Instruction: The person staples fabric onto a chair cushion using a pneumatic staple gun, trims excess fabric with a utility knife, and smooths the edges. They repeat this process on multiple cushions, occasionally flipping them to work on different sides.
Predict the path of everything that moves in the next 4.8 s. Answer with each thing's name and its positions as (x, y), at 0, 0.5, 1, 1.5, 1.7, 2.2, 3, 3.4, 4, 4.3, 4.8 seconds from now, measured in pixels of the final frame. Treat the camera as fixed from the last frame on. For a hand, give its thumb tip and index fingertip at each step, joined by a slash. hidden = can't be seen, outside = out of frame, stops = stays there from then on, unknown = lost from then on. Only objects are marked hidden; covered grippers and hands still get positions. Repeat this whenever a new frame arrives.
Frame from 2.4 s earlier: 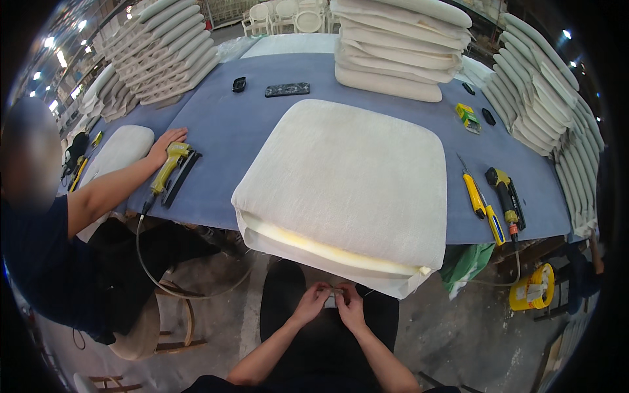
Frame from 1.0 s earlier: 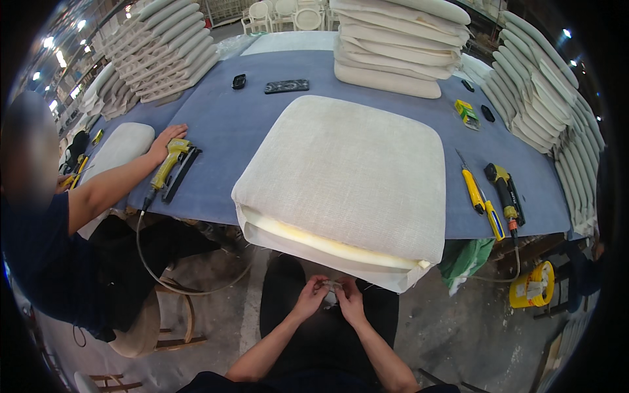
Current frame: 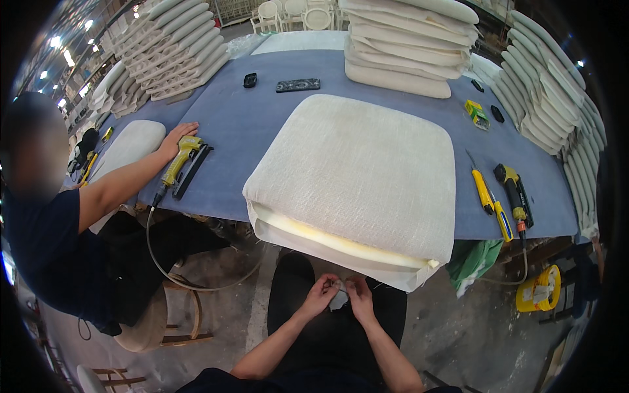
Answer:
light grey fabric scrap: (339, 295) (343, 291) (340, 291) (340, 289) (342, 286) (345, 284) hidden hidden hidden hidden hidden
left hand: (338, 285)/(339, 280) (337, 283)/(336, 279) (338, 285)/(337, 278) (337, 284)/(337, 278) (338, 285)/(336, 278) (340, 285)/(339, 276) (333, 283)/(337, 282) (319, 288)/(323, 286) (313, 273)/(318, 275) (316, 183)/(320, 172) (323, 148)/(329, 132)

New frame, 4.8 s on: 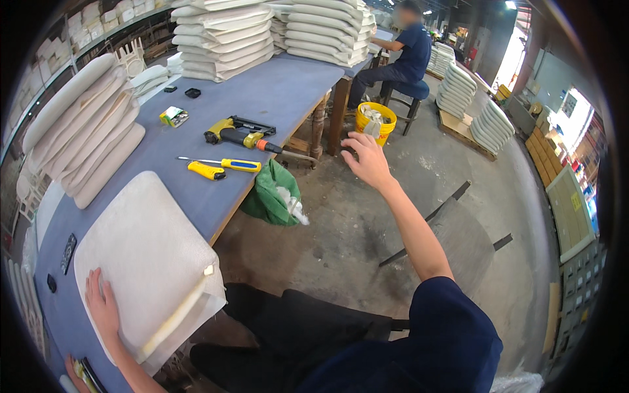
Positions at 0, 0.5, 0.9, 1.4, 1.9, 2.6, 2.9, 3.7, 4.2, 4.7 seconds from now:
light grey seat cushion: (145, 267) (145, 267) (145, 267) (145, 267) (143, 274) (215, 88) (277, 59) (288, 66) stops
left hand: (105, 286)/(97, 271) (108, 283)/(99, 273) (111, 294)/(101, 284) (110, 306)/(97, 298) (101, 321)/(108, 321) (141, 137)/(160, 145) (216, 63)/(211, 63) (184, 229)/(183, 240) (198, 201)/(202, 221) (173, 171)/(180, 186)
right hand: (346, 153)/(347, 145) (192, 195)/(188, 183) (202, 202)/(195, 188) (201, 206)/(192, 196) (189, 233)/(211, 245) (283, 55)/(296, 70) (307, 26)/(318, 28) (275, 136)/(284, 120) (277, 138)/(284, 120) (176, 182)/(173, 195)

